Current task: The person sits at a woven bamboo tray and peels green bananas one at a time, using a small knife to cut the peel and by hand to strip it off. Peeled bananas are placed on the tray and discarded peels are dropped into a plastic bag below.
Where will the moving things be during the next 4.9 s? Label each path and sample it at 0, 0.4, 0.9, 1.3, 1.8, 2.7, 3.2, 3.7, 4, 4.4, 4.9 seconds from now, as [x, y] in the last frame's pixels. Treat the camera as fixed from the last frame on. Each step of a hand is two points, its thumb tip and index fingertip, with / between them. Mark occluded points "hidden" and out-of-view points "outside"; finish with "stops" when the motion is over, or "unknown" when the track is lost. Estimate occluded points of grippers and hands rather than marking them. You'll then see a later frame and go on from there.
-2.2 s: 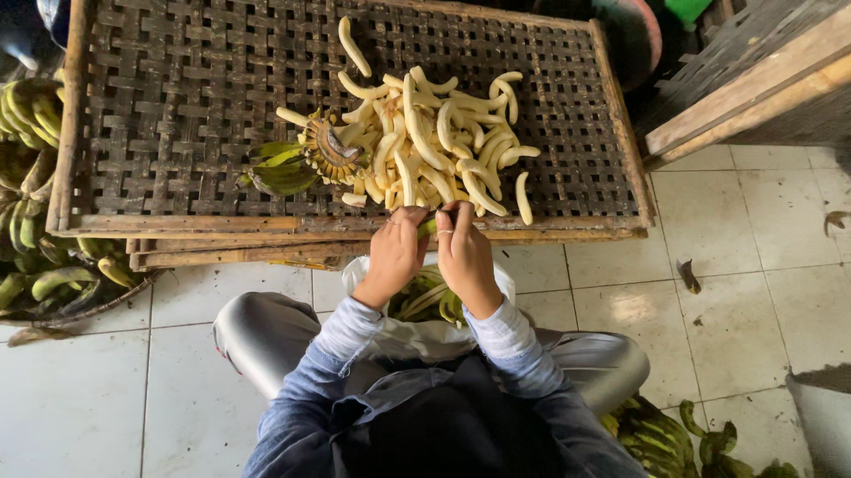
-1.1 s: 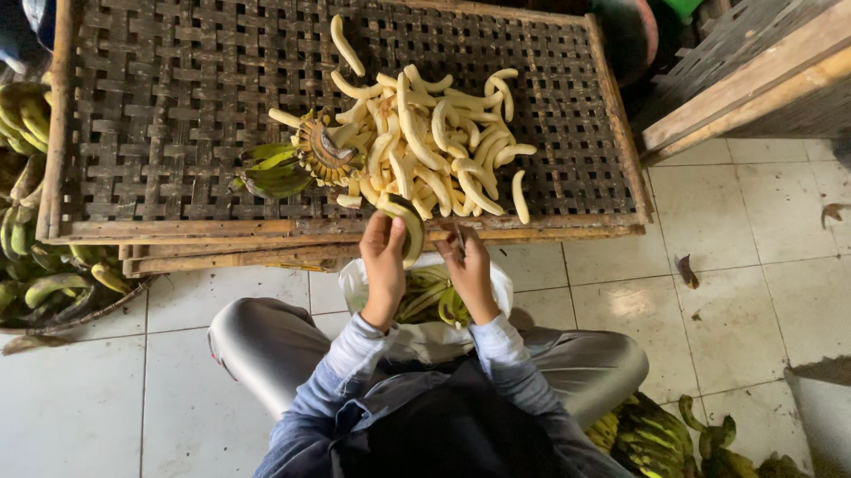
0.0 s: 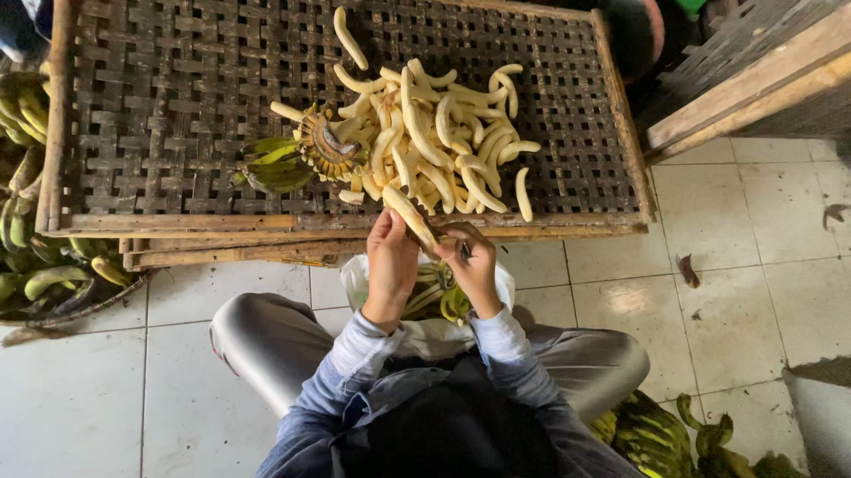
small knife with teal handle: [464, 248] [463, 220] [478, 228] [472, 239] hidden hidden hidden hidden hidden hidden hidden
banana bunch on curved stalk: [300, 153] [300, 153] [300, 153] [300, 153] [300, 153] [297, 144] [279, 159] [258, 156] [243, 157] [254, 167] [254, 167]
green banana: [411, 218] [416, 208] [422, 204] [413, 228] [404, 174] stops
green banana: hidden hidden hidden hidden hidden hidden hidden [282, 133] [290, 132] [411, 199] [433, 233]
green banana with dark patch: hidden hidden hidden hidden hidden hidden hidden hidden [299, 156] [424, 191] [441, 222]
banana peel: hidden hidden [449, 221] [447, 223] [441, 282] hidden hidden hidden hidden hidden hidden
left hand: [392, 211]/[407, 199] [386, 187]/[419, 182] [429, 213]/[426, 189] [412, 221]/[424, 195] [339, 134]/[284, 120] [332, 183]/[347, 173] [270, 169]/[252, 168] [278, 192]/[294, 175] [285, 161]/[282, 137] [394, 217]/[398, 177] [412, 248]/[427, 208]
right hand: [437, 243]/[443, 231] [446, 212]/[445, 216] [467, 206]/[459, 217] [468, 212]/[455, 213] [442, 273]/[450, 277] [430, 282]/[427, 279] [424, 281]/[421, 276] [414, 279]/[414, 277] [412, 259]/[420, 239] [453, 223]/[455, 182] [477, 252]/[465, 213]

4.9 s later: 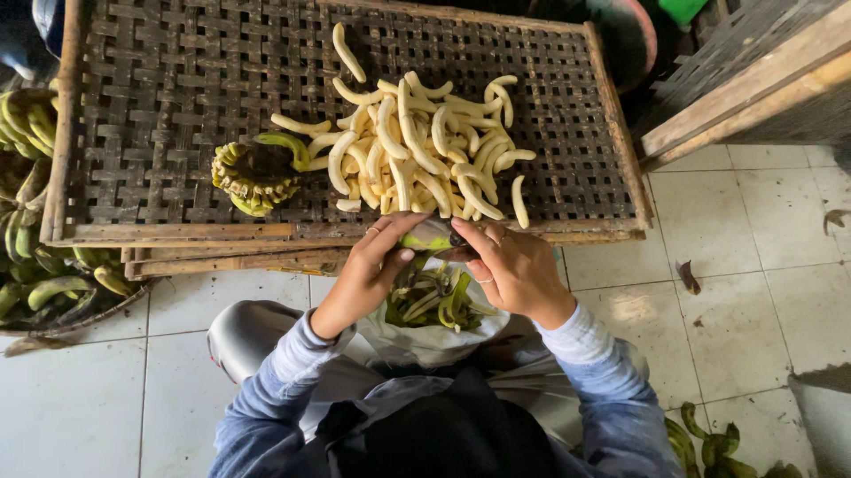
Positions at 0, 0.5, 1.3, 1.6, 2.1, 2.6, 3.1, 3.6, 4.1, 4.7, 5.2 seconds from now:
small knife with teal handle: hidden [454, 238] [459, 263] [467, 289] [457, 257] [473, 256] [465, 291] [468, 268] [471, 241] [463, 237] [519, 235]
green banana: [428, 239] [430, 246] [418, 246] [368, 244] [395, 242] [428, 230] [446, 236] [421, 216] [428, 221] [421, 211] [382, 164]
green banana with dark patch: [436, 228] [436, 232] [423, 237] [373, 227] [405, 228] [447, 219] [443, 219] [439, 220] [446, 215] [442, 211] [485, 203]
left hand: [408, 254]/[422, 215] [412, 260]/[431, 223] [430, 266]/[416, 225] [380, 243]/[357, 199] [369, 212]/[393, 207] [410, 223]/[422, 219] [415, 226]/[428, 220] [425, 229]/[429, 219] [427, 230]/[426, 215] [443, 234]/[426, 208] [396, 174]/[394, 176]
right hand: [472, 258]/[459, 219] [458, 250]/[461, 227] [454, 224]/[452, 248] [460, 256]/[459, 267] [435, 256]/[442, 240] [453, 247]/[454, 251] [468, 247]/[454, 244] [438, 249]/[452, 226] [443, 239]/[447, 227] [438, 242]/[445, 226] [503, 221]/[508, 225]

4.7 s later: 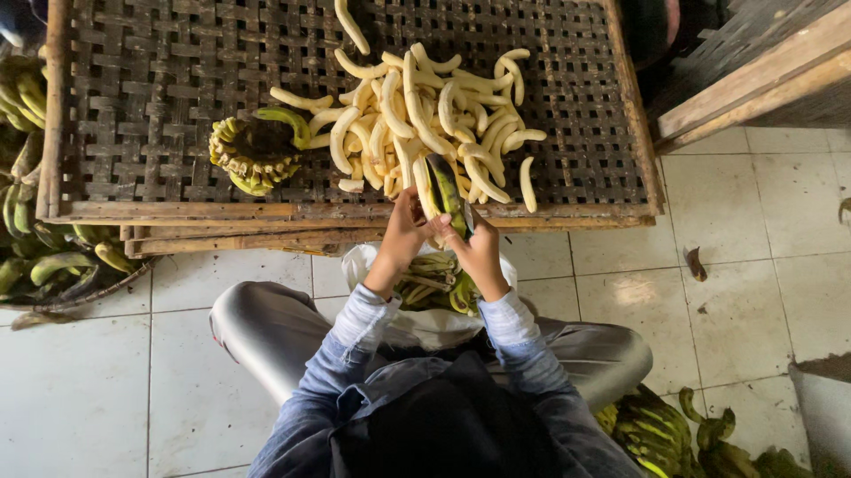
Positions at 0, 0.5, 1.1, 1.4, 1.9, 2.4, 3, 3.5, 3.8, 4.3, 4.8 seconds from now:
small knife with teal handle: [468, 220] [526, 218] [485, 219] [496, 229] [522, 250] [500, 251] [462, 249] [458, 260] [453, 261] [488, 267] [483, 240]
green banana: [425, 193] [386, 142] hidden hidden hidden hidden hidden hidden hidden hidden hidden
green banana with dark patch: [447, 193] [492, 185] [462, 181] [445, 186] [465, 235] [444, 235] [413, 211] [396, 212] [395, 210] [416, 228] [417, 221]
left hand: [447, 216]/[431, 189] [400, 153]/[398, 155] [445, 186]/[438, 165] [436, 188]/[441, 177] [446, 241]/[469, 223] [430, 233]/[452, 239] [410, 211]/[411, 213] [404, 223]/[404, 226] [400, 220]/[400, 225] [414, 231]/[418, 233] [418, 225]/[418, 228]
right hand: [443, 224]/[450, 208] [510, 204]/[515, 208] [465, 216]/[477, 192] [451, 226]/[463, 197] [475, 259]/[486, 223] [478, 237]/[477, 230] [478, 268]/[461, 227] [475, 278]/[461, 236] [466, 272]/[456, 237] [454, 274]/[464, 241] [464, 222]/[460, 226]

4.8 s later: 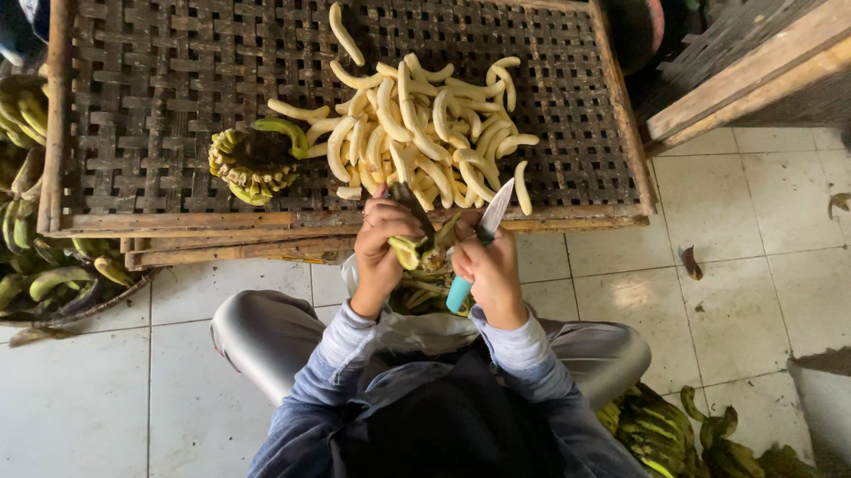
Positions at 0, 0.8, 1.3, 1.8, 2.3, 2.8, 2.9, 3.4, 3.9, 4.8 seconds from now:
small knife with teal handle: [480, 243] [455, 252] [459, 259] [533, 194] [503, 244] [480, 228] [493, 224] [499, 216] [466, 222] [478, 220]
green banana with dark patch: [415, 226] [394, 218] [414, 222] [449, 235] [457, 251] [458, 256] [460, 257] [468, 244] [442, 241] [431, 201]
left hand: [416, 230]/[416, 233] [390, 212]/[389, 194] [396, 248]/[396, 226] [438, 240]/[444, 222] [450, 231]/[455, 228] [449, 237]/[448, 237] [450, 238]/[446, 237] [461, 242]/[468, 234] [426, 221]/[434, 222] [446, 213]/[453, 203]
right hand: [461, 226]/[457, 230] [426, 253]/[439, 219] [433, 238]/[442, 229] [476, 219]/[464, 220] [476, 233]/[485, 215] [465, 215]/[469, 212] [475, 206]/[476, 208] [483, 190]/[474, 195] [459, 216]/[460, 209] [467, 197]/[459, 201]

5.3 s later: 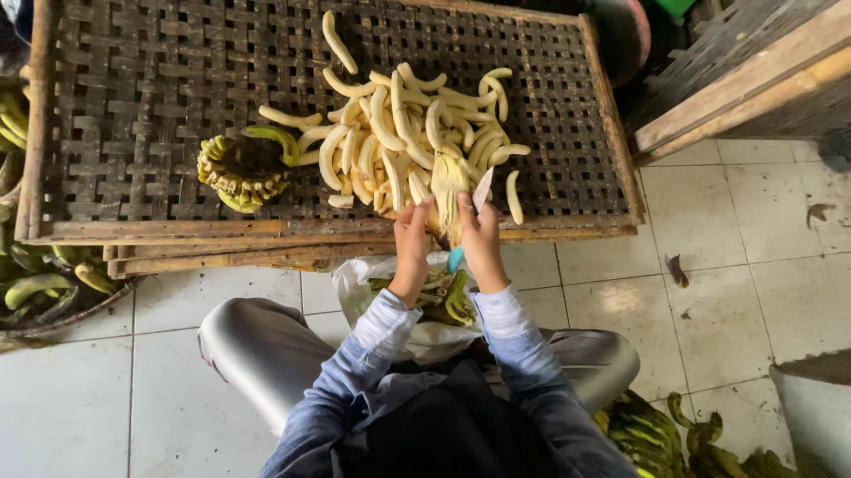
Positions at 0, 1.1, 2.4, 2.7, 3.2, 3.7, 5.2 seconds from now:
green banana with dark patch: [420, 194] [433, 58] stops
small curved green banana: [275, 135] [275, 135] [275, 135] [286, 147] [327, 136] [419, 200] [440, 254]
banana peel: [448, 193] [441, 284] hidden hidden hidden hidden hidden
left hand: [426, 195]/[433, 204] [406, 244]/[414, 240] [307, 172]/[290, 152] [287, 127]/[297, 109] [341, 139]/[298, 130] [423, 205]/[421, 189] [439, 264]/[428, 251]
right hand: [467, 193]/[457, 195] [459, 291]/[458, 286] [491, 275]/[511, 244] [482, 286]/[490, 265] [442, 268]/[457, 233] [458, 256]/[473, 225] [444, 277]/[458, 228]

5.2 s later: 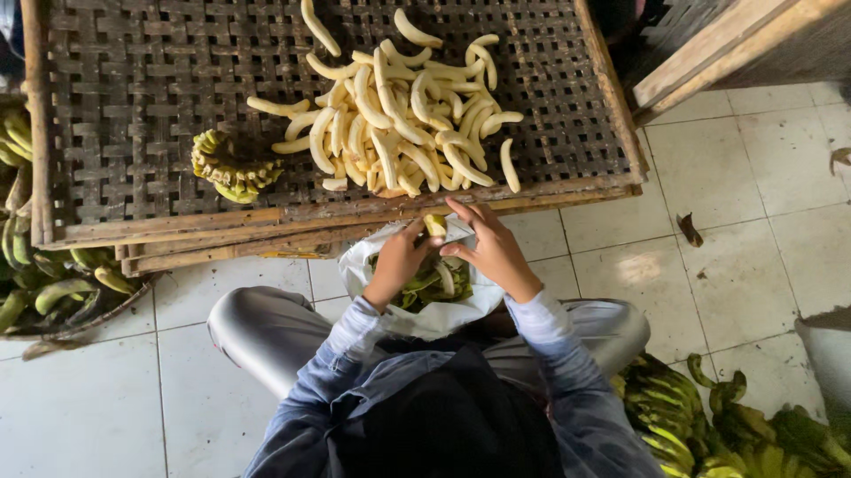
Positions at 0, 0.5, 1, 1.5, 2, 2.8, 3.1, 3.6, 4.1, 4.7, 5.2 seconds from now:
small knife with teal handle: hidden [486, 242] [467, 224] [526, 241] [444, 247] [464, 256] [470, 265] [471, 263] hidden hidden [448, 221]
banana bunch on curved stalk: [234, 167] [234, 167] [234, 167] [234, 167] [234, 167] [234, 167] [234, 167] [288, 155] [454, 276] hidden hidden
small curved green banana: [435, 227] [448, 238] [421, 214] [387, 222] [405, 225] [349, 171] [322, 58] stops
small green banana: [235, 194] [235, 194] [235, 194] [235, 194] [235, 194] [235, 194] [234, 181] [232, 162] [248, 172] [288, 152] [412, 217]
banana peel: hidden hidden [442, 214] [476, 224] hidden hidden hidden hidden hidden hidden hidden
left hand: [440, 241]/[428, 228] [451, 252]/[442, 233] [435, 235]/[435, 211] [355, 214]/[372, 210] [398, 221]/[409, 214] [323, 153]/[350, 144] [189, 134]/[142, 130] [294, 159]/[268, 142] [435, 276]/[427, 229] [292, 157]/[276, 143] [402, 242]/[404, 209]
right hand: [442, 251]/[452, 200] [465, 221]/[457, 227] [453, 199]/[453, 203] [522, 216]/[513, 223] [421, 244]/[431, 223] [461, 265]/[458, 246] [464, 273]/[466, 262] [453, 262]/[463, 242] [479, 288]/[478, 263] [433, 236]/[437, 203] [446, 222]/[449, 192]

